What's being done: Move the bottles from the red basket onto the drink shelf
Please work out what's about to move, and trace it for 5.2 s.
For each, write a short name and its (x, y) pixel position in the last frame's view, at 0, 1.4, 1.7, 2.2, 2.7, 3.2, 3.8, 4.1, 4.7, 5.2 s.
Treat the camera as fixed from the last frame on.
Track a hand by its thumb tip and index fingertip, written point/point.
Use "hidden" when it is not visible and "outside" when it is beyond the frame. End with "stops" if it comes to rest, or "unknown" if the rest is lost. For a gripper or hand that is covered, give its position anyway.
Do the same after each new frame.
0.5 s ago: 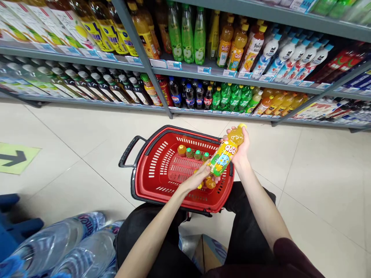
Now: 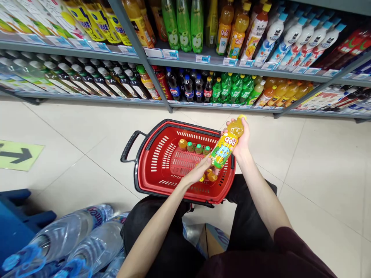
left hand: (210, 158)/(222, 160) (224, 171)/(222, 163) (222, 168)/(219, 155) (216, 163)/(212, 150) (206, 153)/(225, 162) (206, 153)/(215, 150) (206, 155)/(217, 151) (205, 154)/(218, 151) (218, 159)/(210, 142) (208, 156)/(221, 163)
right hand: (243, 116)/(234, 121) (240, 116)/(231, 121) (241, 117)/(232, 122) (241, 118)/(233, 121) (242, 120)/(237, 125) (239, 120)/(237, 123) (239, 120)/(236, 123) (239, 119)/(237, 122) (239, 118)/(237, 123) (235, 118)/(231, 122)

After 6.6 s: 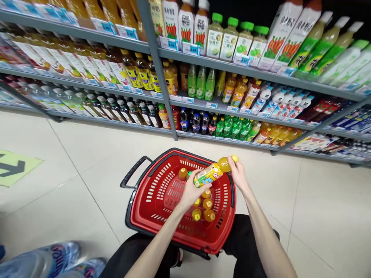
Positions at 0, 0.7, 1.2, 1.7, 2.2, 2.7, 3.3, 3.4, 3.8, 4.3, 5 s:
orange Qoo juice bottle: (213, 172) (225, 142) (239, 92) (236, 95) (235, 96) (237, 96) (241, 94) stops
left hand: (211, 184)/(203, 172) (191, 201)/(196, 189) (197, 197)/(197, 185) (188, 195)/(187, 185) (189, 195)/(189, 185) (190, 196)/(190, 186) (195, 191)/(195, 186) (196, 193)/(195, 187) (195, 195)/(195, 188) (186, 189)/(187, 182) (183, 191)/(182, 184)
right hand: (228, 158)/(225, 162) (228, 139)/(230, 137) (239, 84)/(246, 82) (233, 86)/(241, 85) (229, 88)/(234, 81) (231, 96)/(232, 83) (206, 220)/(206, 219) (199, 227)/(201, 226) (194, 247)/(188, 239) (194, 240)/(190, 238) (211, 209)/(206, 208)

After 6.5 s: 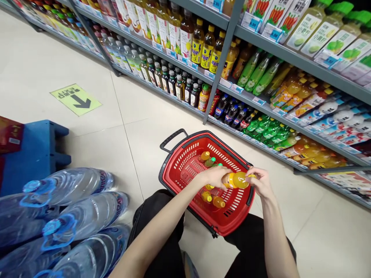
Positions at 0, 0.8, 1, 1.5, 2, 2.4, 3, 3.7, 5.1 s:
orange Qoo juice bottle: (237, 181) (235, 164) (230, 158) (227, 161) (227, 160) (227, 162) (229, 149) (225, 151) (217, 161)
left hand: (227, 192)/(233, 177) (242, 165)/(239, 156) (234, 154)/(235, 151) (230, 145)/(238, 152) (231, 145)/(237, 151) (231, 144)/(238, 149) (221, 138)/(228, 136) (217, 134)/(222, 129) (219, 135)/(223, 138)
right hand: (245, 179)/(246, 178) (240, 169)/(239, 157) (221, 178)/(227, 164) (213, 181)/(220, 172) (213, 181)/(220, 171) (213, 180)/(221, 172) (229, 178)/(237, 163) (239, 165)/(224, 172) (221, 172)/(213, 187)

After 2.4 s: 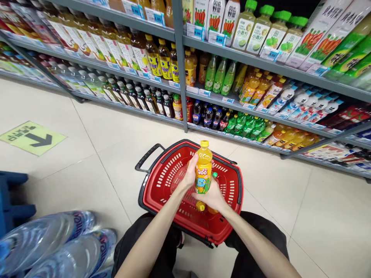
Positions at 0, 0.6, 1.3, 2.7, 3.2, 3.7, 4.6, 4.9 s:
orange Qoo juice bottle: (203, 169) (204, 156) (197, 159) (192, 171) (190, 170) stops
left hand: (200, 152)/(211, 154) (190, 147)/(200, 142) (181, 145)/(189, 138) (182, 146)/(191, 146) (176, 142)/(190, 143) (181, 144)/(192, 145) stops
right hand: (193, 191)/(199, 181) (208, 184)/(215, 167) (213, 169)/(200, 180) (200, 180)/(193, 199) (203, 177)/(192, 188) (196, 183)/(194, 178) (199, 183)/(198, 171) (199, 183)/(199, 171)

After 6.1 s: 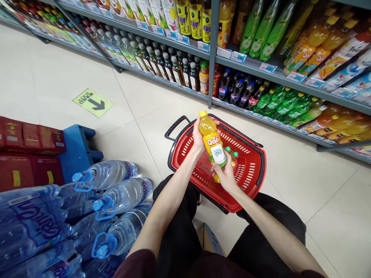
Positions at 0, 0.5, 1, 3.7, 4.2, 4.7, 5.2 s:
orange Qoo juice bottle: (213, 140) (213, 141) (214, 141) (214, 140) (214, 144) (210, 143) (216, 153)
left hand: (196, 116)/(212, 116) (199, 116)/(213, 117) (199, 117)/(214, 116) (199, 116)/(214, 117) (197, 116)/(213, 118) (194, 114)/(210, 118) (216, 128)/(223, 132)

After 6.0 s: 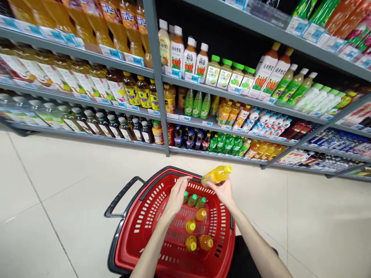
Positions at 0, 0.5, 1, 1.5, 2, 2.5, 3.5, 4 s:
orange Qoo juice bottle: (216, 175) (241, 117) (238, 115) (234, 114) (233, 115) (233, 114) (235, 111) (235, 111)
left hand: (187, 180)/(193, 177) (195, 203)/(193, 202) (192, 201)/(189, 203) stops
right hand: (208, 182)/(214, 175) (232, 123)/(241, 118) (230, 119)/(238, 117) (228, 118)/(238, 116) stops

